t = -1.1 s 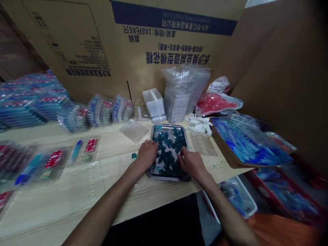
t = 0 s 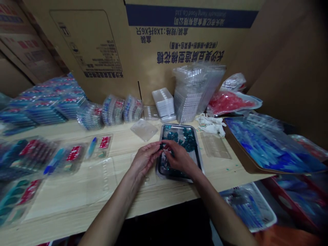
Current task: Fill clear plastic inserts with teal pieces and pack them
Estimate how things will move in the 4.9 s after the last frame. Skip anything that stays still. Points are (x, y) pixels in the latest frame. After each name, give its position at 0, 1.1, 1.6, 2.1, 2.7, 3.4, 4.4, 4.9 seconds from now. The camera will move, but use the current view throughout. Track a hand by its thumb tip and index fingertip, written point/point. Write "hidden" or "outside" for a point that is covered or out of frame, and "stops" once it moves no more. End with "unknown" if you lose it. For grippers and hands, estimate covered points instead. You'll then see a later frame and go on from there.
clear plastic insert: (146, 174) (146, 174) (146, 174) (146, 174) (146, 174) (142, 160) stops
small teal piece: (144, 154) (144, 154) (144, 154) (144, 154) (144, 154) (139, 148) stops
small teal piece: (161, 146) hidden (145, 158) (145, 157) (145, 157) (140, 151) (141, 154) (141, 154)
small teal piece: hidden hidden hidden (151, 156) (145, 160) hidden (143, 158) (144, 158)
left hand: (161, 146)/(160, 143) (145, 160)/(149, 159) (143, 158)/(146, 156) (145, 159)/(146, 154) (142, 164)/(147, 162) (150, 155)/(152, 154) (137, 158)/(138, 154) (146, 165)/(151, 163)
right hand: (168, 151)/(163, 142) (180, 143)/(177, 143) (163, 155)/(157, 155) (154, 157)/(149, 152) (177, 149)/(171, 147) (165, 154)/(164, 150) (184, 146)/(183, 143) (158, 162)/(154, 159)

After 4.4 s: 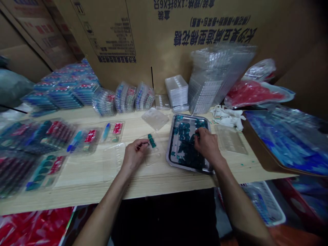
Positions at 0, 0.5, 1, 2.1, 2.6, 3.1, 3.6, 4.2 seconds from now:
clear plastic insert: (153, 147) (153, 147) (152, 148) (148, 146) (135, 127) stops
clear plastic insert: (116, 159) (116, 159) (116, 159) (116, 159) (137, 168) (153, 156) stops
small teal piece: (150, 136) (150, 137) (148, 137) (144, 136) (134, 119) stops
small teal piece: (152, 141) (152, 141) (150, 141) (146, 140) (134, 123) stops
small teal piece: (154, 145) (154, 145) hidden (148, 145) (135, 126) stops
small teal piece: hidden hidden hidden (149, 150) (136, 131) stops
small teal piece: hidden (166, 149) (162, 150) (151, 155) (137, 134) stops
left hand: (147, 144)/(148, 141) (156, 152)/(161, 150) (157, 150)/(157, 145) (141, 160)/(145, 154) (147, 198)/(146, 177) (157, 162)/(159, 163) (176, 134)/(175, 132) (158, 135)/(156, 132)
right hand: (195, 137)/(194, 133) (169, 150)/(165, 147) (165, 155)/(160, 147) (161, 170)/(154, 165) (144, 146)/(140, 143) (187, 136)/(185, 131) (183, 135)/(180, 131) (176, 136)/(174, 134)

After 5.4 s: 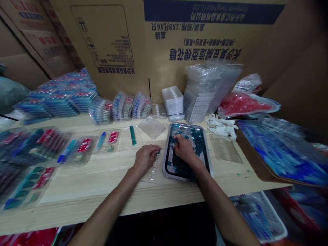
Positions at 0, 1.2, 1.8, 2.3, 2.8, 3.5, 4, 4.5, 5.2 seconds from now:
small teal piece: hidden hidden hidden (162, 158) (153, 163) (153, 163) (154, 161) (152, 162) (147, 163)
left hand: (157, 151)/(161, 150) (151, 157)/(151, 154) (144, 160)/(149, 157) (147, 159)/(149, 157) (147, 159)/(149, 158) (146, 159)/(148, 158) (145, 163)/(151, 159) (151, 163)/(153, 158) (146, 163)/(146, 160)
right hand: (178, 145)/(173, 139) (166, 157)/(159, 150) (182, 144)/(178, 141) (164, 160)/(158, 158) (156, 163)/(151, 161) (155, 162)/(147, 163) (158, 162)/(153, 158) (155, 166)/(151, 156) (165, 153)/(159, 147)

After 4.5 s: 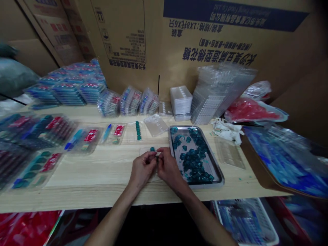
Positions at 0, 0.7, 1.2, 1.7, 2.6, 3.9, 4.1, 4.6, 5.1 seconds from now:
clear plastic insert: (154, 165) (154, 165) (154, 165) (154, 165) (153, 156) (149, 156) (150, 155) (151, 155) (150, 158)
small teal piece: (154, 155) (154, 154) (154, 154) (154, 154) (150, 149) (148, 150) (149, 149) (150, 149) (148, 151)
small teal piece: (157, 158) (153, 158) (154, 158) (155, 158) hidden (149, 155) stops
small teal piece: hidden hidden (172, 146) (156, 164) hidden (151, 160) stops
left hand: (156, 159)/(158, 154) (152, 158)/(152, 155) (155, 162)/(162, 162) (150, 160)/(155, 160) (152, 160)/(156, 159) (150, 166)/(153, 164) (154, 168)/(157, 166) (150, 171)/(156, 169) (143, 159)/(152, 150)
right hand: (159, 161)/(157, 152) (171, 151)/(165, 144) (176, 150)/(172, 148) (163, 166)/(156, 165) (181, 147)/(178, 144) (162, 164)/(156, 161) (162, 164)/(156, 163) (159, 164)/(149, 156) (159, 164)/(149, 156)

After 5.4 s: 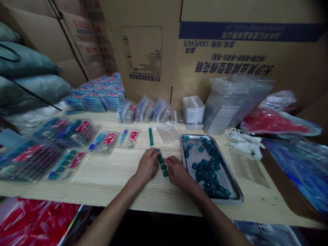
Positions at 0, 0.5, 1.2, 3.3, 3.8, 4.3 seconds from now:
clear plastic insert: (161, 162) (163, 166) (158, 159) (135, 153) (115, 162) (59, 166)
blister pack with blue and red items: (129, 139) (129, 139) (128, 140) (138, 153) (121, 161) (66, 165)
small teal piece: (161, 151) (160, 155) (155, 146) (131, 142) (114, 149) hidden
small teal piece: (159, 156) (161, 159) (156, 151) (132, 147) (115, 155) hidden
small teal piece: (161, 161) (163, 165) (157, 157) (134, 152) (115, 161) hidden
small teal piece: (163, 167) (164, 171) (159, 164) (136, 157) (116, 168) hidden
small teal piece: (166, 174) (166, 178) (161, 172) (138, 163) (117, 175) hidden
left hand: (154, 162)/(163, 154) (151, 172)/(147, 159) (131, 156)/(130, 148) (128, 155)/(126, 153) (115, 164)/(110, 156) (54, 166)/(53, 165)
right hand: (171, 169)/(162, 162) (170, 165)/(169, 155) (157, 160)/(160, 156) (142, 149)/(143, 147) (127, 159)/(132, 150) (131, 168)/(130, 167)

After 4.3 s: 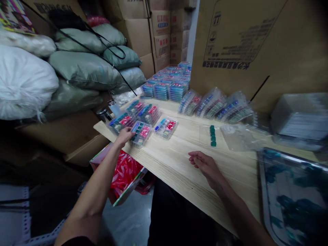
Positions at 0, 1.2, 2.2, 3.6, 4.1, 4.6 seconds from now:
clear plastic insert: (213, 135) (206, 158) (240, 175) (174, 150) hidden hidden
blister pack with blue and red items: (167, 127) (174, 137) (201, 159) (178, 151) (141, 131) (141, 131)
small teal piece: (212, 127) (204, 150) hidden (177, 135) hidden hidden
small teal piece: (212, 131) (206, 155) hidden (176, 141) hidden hidden
small teal piece: (213, 135) hidden hidden (174, 148) hidden hidden
small teal piece: (213, 139) hidden hidden (171, 155) hidden hidden
small teal piece: (213, 144) hidden hidden (169, 161) hidden hidden
left hand: (137, 132)/(136, 130) (181, 143)/(168, 130) (199, 157)/(194, 150) (171, 148)/(166, 135) (136, 131)/(137, 126) (146, 141)/(143, 132)
right hand: (193, 157)/(190, 155) (192, 184)/(200, 166) (250, 201)/(234, 173) (205, 162)/(206, 151) (202, 167)/(199, 162) (203, 170)/(197, 164)

